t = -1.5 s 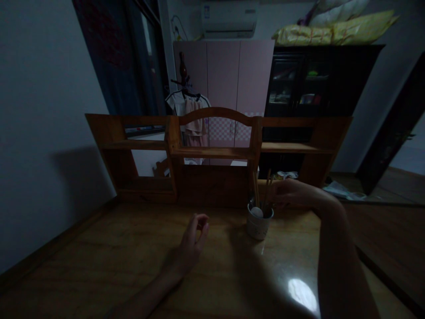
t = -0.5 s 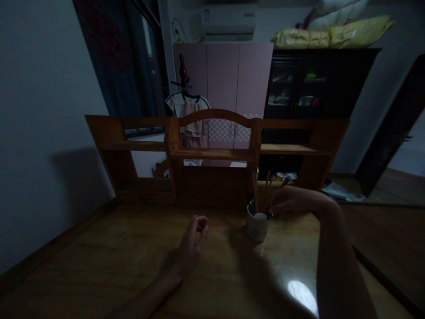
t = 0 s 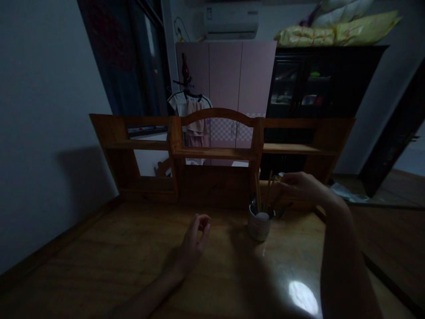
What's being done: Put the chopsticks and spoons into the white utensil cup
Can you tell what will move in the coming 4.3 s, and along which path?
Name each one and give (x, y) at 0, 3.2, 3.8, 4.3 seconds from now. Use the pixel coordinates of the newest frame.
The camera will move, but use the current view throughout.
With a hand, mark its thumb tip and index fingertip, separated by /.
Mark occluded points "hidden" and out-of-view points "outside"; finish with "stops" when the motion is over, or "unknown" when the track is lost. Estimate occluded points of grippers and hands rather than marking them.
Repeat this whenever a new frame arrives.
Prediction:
right hand: (276, 185)/(285, 191) (294, 209)/(282, 197) (277, 226)/(261, 208) (267, 228)/(258, 222)

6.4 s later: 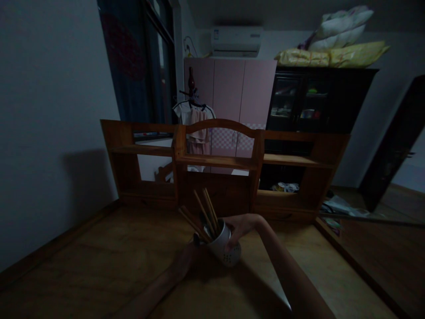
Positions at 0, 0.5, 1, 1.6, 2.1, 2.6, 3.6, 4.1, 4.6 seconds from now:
white perforated utensil cup: (224, 245) (219, 242) (218, 240) (220, 238) (216, 242) (214, 242) (215, 239) (225, 226) (228, 223)
bunch of chopsticks and spoons: (205, 222) (195, 220) (193, 222) (194, 221) (188, 224) (187, 222) (185, 229) stops
right hand: (231, 255)/(211, 232) (219, 247)/(210, 230) (217, 239)/(211, 231) (219, 235)/(213, 233) (214, 241)/(209, 235) (213, 242)/(209, 236) (211, 249)/(209, 227) (222, 238)/(217, 214) (224, 235)/(221, 212)

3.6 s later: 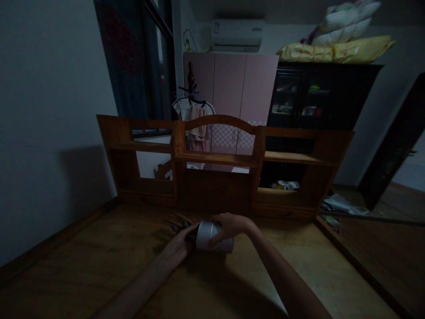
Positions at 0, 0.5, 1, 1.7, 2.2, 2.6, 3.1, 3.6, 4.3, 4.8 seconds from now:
white perforated utensil cup: (214, 237) (224, 224) (228, 221) (227, 223) (227, 222) (231, 222) (242, 213) (252, 208) (254, 205) (254, 199)
bunch of chopsticks and spoons: (184, 227) (187, 227) (187, 226) (185, 227) (185, 227) (185, 229) (185, 232) (182, 240) (178, 245) (178, 245)
left hand: (202, 224)/(203, 223) (201, 224)/(202, 222) (193, 222)/(196, 219) (192, 221)/(193, 218) (192, 221)/(192, 219) unknown
right hand: (210, 247)/(209, 225) (221, 236)/(217, 211) (224, 233)/(221, 209) (224, 234)/(219, 211) (225, 235)/(220, 210) (228, 234)/(223, 209) (238, 225)/(234, 201) (247, 216)/(244, 195) (250, 213)/(248, 194) (250, 204)/(252, 187)

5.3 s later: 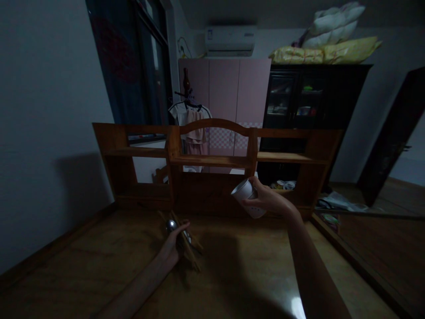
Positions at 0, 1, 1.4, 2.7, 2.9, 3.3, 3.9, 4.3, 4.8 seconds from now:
bunch of chopsticks and spoons: (176, 245) (182, 237) (175, 223) (180, 220) (181, 220) (180, 221) (170, 218) (172, 218) (175, 217)

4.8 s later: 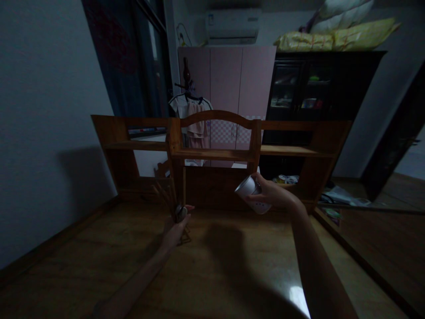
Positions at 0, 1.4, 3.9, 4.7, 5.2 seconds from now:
white perforated utensil cup: (253, 194) (252, 194) (270, 189) (267, 190) (266, 189)
right hand: (248, 198)/(250, 181) (248, 198)/(249, 180) (266, 190)/(270, 176) (264, 192)/(266, 175) (263, 191)/(265, 175)

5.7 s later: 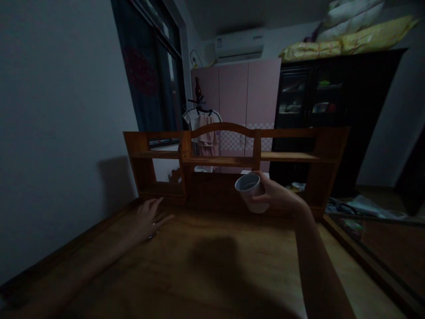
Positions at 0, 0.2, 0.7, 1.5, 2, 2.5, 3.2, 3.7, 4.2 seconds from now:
white perforated utensil cup: (252, 192) (236, 197) (206, 204) (174, 212) stops
left hand: (171, 214)/(164, 199) (209, 226)/(202, 199) (215, 217)/(201, 195) (182, 223)/(173, 211) (213, 250)/(211, 254) (217, 242)/(221, 241) (208, 232)/(216, 224) (211, 244)/(219, 241) (213, 246)/(220, 242)
right hand: (251, 200)/(250, 178) (241, 212)/(235, 181) (228, 226)/(217, 177) (247, 178)/(247, 186) (252, 169)/(243, 192) (235, 229)/(239, 247) (224, 244)/(233, 261) (226, 248)/(232, 265) (225, 251)/(231, 267)

